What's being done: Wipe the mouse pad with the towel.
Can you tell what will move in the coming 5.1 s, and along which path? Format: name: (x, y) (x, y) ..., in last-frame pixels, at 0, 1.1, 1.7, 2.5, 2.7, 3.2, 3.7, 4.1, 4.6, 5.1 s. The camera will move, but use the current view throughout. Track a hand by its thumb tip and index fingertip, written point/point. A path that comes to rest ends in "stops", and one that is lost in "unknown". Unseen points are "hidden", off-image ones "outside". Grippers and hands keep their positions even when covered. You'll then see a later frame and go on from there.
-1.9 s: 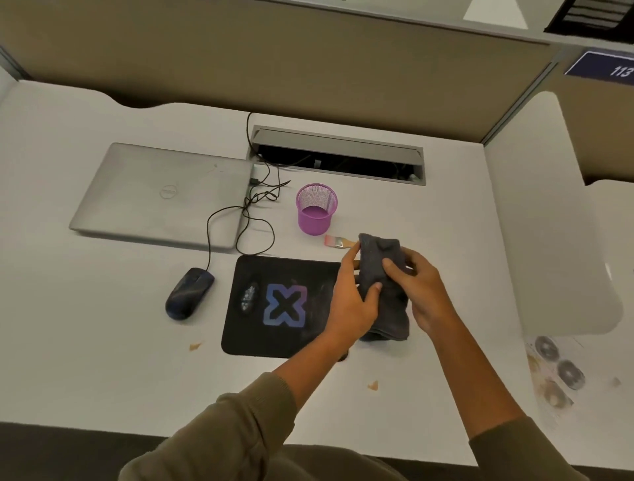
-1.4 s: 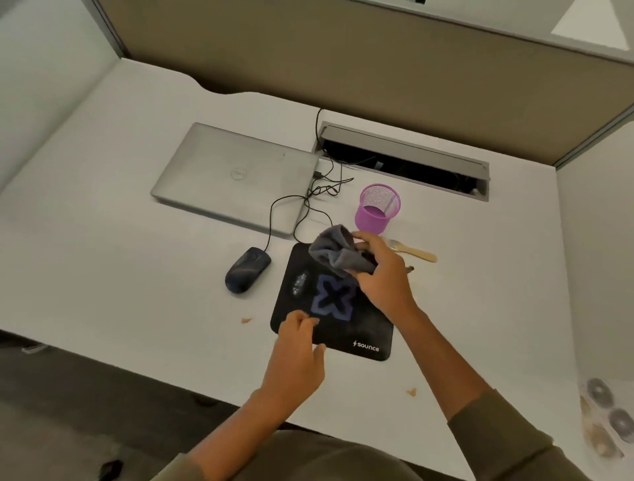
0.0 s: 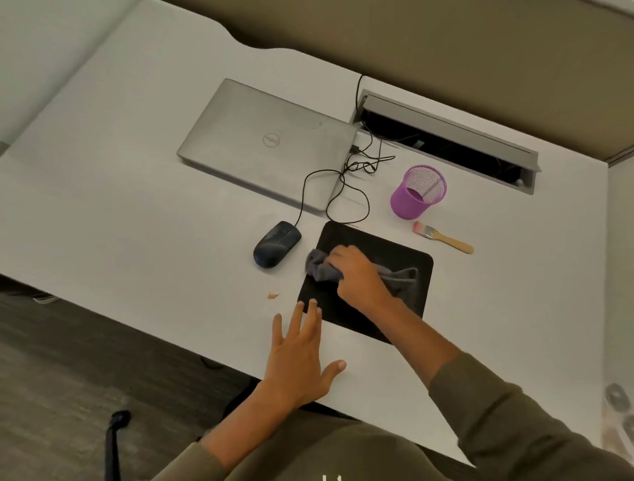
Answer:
dark grey towel: (359, 275) (373, 265) (373, 266) (369, 268) (365, 292) (381, 305) (440, 289) (445, 297) (427, 318) (434, 292)
left hand: (345, 361)/(320, 310) (343, 360)/(320, 308) (333, 364)/(319, 308) (328, 360)/(318, 307) (328, 360)/(319, 308) (327, 359)/(319, 307) (338, 350)/(319, 323) (343, 338)/(327, 322) (357, 336)/(353, 301) (358, 336)/(354, 294)
right hand: (340, 280)/(328, 263) (362, 247)/(360, 236) (352, 265)/(346, 248) (348, 262)/(339, 240) (344, 296)/(327, 285) (365, 314)/(345, 302) (422, 293)/(405, 285) (426, 295)/(411, 279) (410, 321)/(396, 317) (413, 293)/(398, 279)

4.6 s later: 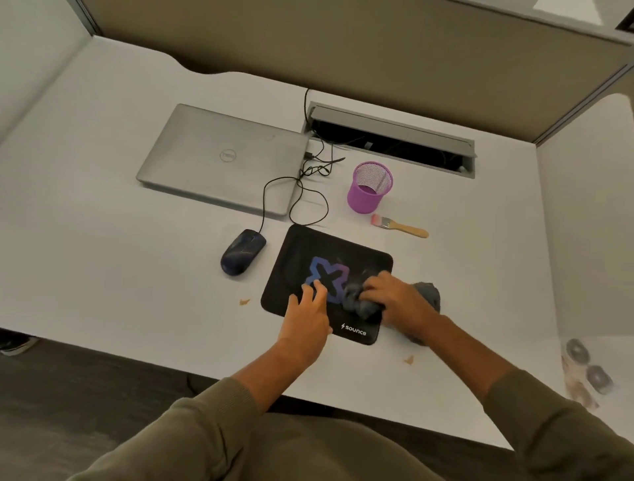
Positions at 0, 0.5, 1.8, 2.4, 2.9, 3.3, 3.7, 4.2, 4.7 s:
dark grey towel: (391, 300) (396, 276) (383, 315) (400, 318) (400, 325) (421, 290) (403, 288) (385, 287) (358, 274)
right hand: (377, 306)/(364, 304) (377, 280)/(362, 269) (366, 331)/(357, 330) (383, 330)/(374, 330) (382, 342)/(377, 344) (398, 293)/(393, 293) (386, 286)/(373, 275) (369, 289)/(356, 281) (345, 270)/(334, 258)

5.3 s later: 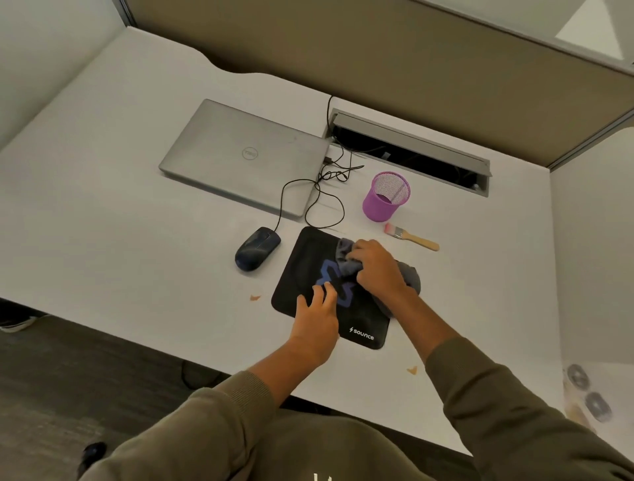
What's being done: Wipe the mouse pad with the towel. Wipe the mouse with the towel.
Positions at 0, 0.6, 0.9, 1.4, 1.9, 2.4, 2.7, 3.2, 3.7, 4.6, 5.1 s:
dark grey towel: (376, 273) (353, 265) (348, 259) (358, 267) (357, 272) (344, 267) (337, 289) (370, 302) (361, 288) (328, 255) (319, 238)
left hand: (337, 333)/(332, 298) (338, 331)/(330, 295) (338, 332)/(331, 293) (335, 335)/(331, 294) (317, 348)/(322, 304) (296, 355)/(289, 310) (292, 363)/(285, 315) (292, 363)/(284, 316) (278, 304)/(274, 297) (270, 262)/(240, 245) (264, 263)/(244, 242)
right hand: (359, 264)/(352, 254) (335, 260)/(320, 246) (332, 255)/(317, 238) (337, 262)/(329, 242) (338, 268)/(330, 247) (323, 260)/(317, 238) (313, 302)/(296, 284) (351, 312)/(332, 311) (347, 264)/(340, 256) (340, 216)/(330, 215) (325, 223)/(325, 222)

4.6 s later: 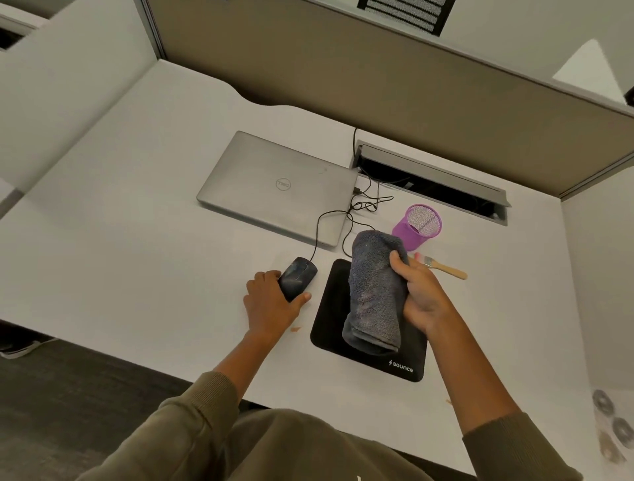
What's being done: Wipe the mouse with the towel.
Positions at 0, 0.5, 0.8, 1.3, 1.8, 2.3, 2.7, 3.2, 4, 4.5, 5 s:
dark grey towel: (375, 290) (365, 272) (364, 266) (342, 252) (344, 262) (345, 269) (350, 277) (380, 254) (355, 261) (368, 233) (422, 214)
black wired mouse: (296, 278) (296, 277) (300, 270) (315, 261) (328, 259) (327, 264) (325, 268) (324, 274) (327, 286) (327, 289) (316, 265)
left hand: (310, 294)/(279, 275) (305, 295)/(284, 273) (308, 290)/(291, 262) (328, 280)/(313, 245) (338, 278)/(327, 235) (334, 277)/(330, 233) (326, 287)/(331, 243) (325, 293)/(325, 266) (340, 308)/(343, 266) (338, 307)/(332, 276) (324, 284)/(302, 255)
right hand: (388, 252)/(376, 250) (373, 258)/(369, 255) (373, 234)/(368, 241) (342, 221)/(335, 226) (348, 228)/(336, 232) (357, 232)/(343, 241) (361, 241)/(354, 249) (398, 236)/(380, 243) (386, 219)/(365, 233) (405, 217)/(380, 220) (443, 212)/(427, 203)

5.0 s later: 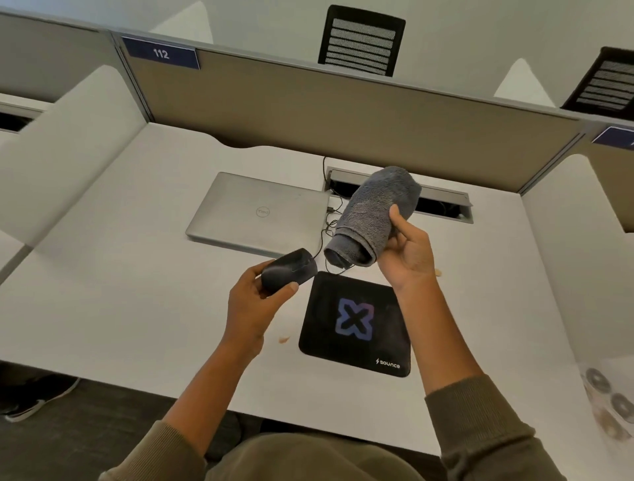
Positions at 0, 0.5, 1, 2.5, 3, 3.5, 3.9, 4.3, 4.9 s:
dark grey towel: (372, 215) (329, 220) (344, 223) (308, 297) (276, 287) (298, 293) (284, 279) (282, 318) (292, 353)
black wired mouse: (288, 272) (300, 278) (285, 263) (248, 239) (230, 224) (226, 222) (231, 222) (241, 226) (243, 227)
left hand: (295, 285)/(274, 263) (317, 291)/(299, 262) (291, 281)/(269, 262) (252, 248)/(247, 247) (230, 234)/(227, 232) (224, 229)/(225, 227) (230, 231)/(230, 228) (238, 234)/(237, 231) (239, 235)/(238, 233)
right hand: (387, 210)/(377, 206) (329, 223)/(329, 217) (352, 215)/(355, 210) (308, 288)/(310, 276) (284, 280)/(278, 254) (293, 265)/(301, 281) (279, 294)/(268, 285) (281, 333)/(266, 322) (292, 386)/(276, 363)

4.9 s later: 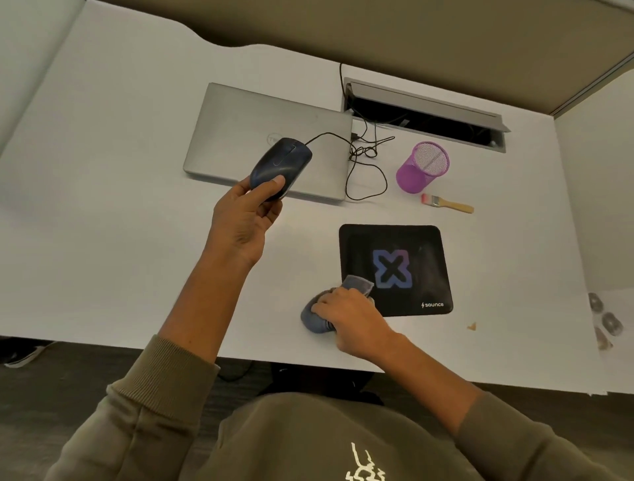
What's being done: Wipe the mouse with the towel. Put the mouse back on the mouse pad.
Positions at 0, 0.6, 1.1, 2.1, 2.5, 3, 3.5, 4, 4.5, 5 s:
dark grey towel: (332, 303) (357, 339) (425, 331) (575, 325) outside outside (556, 288) (501, 255) (506, 261) (509, 264)
black wired mouse: (280, 168) (306, 191) (337, 229) (393, 253) (410, 252) (413, 241) (396, 238) (392, 236) (384, 236) (403, 250)
left hand: (279, 180)/(269, 174) (308, 204)/(293, 195) (341, 245)/(323, 231) (400, 267)/(379, 253) (415, 266)/(398, 253) (423, 254)/(399, 241) (403, 250)/(386, 240) (400, 250)/(383, 238) (396, 253)/(374, 238) (418, 266)/(390, 245)
right hand: (335, 336)/(316, 315) (359, 380)/(346, 356) (424, 352)/(408, 343) (583, 344)/(566, 339) outside outside (562, 263)/(545, 265) (541, 247)/(506, 257) (524, 256)/(519, 259) (420, 252)/(422, 245)

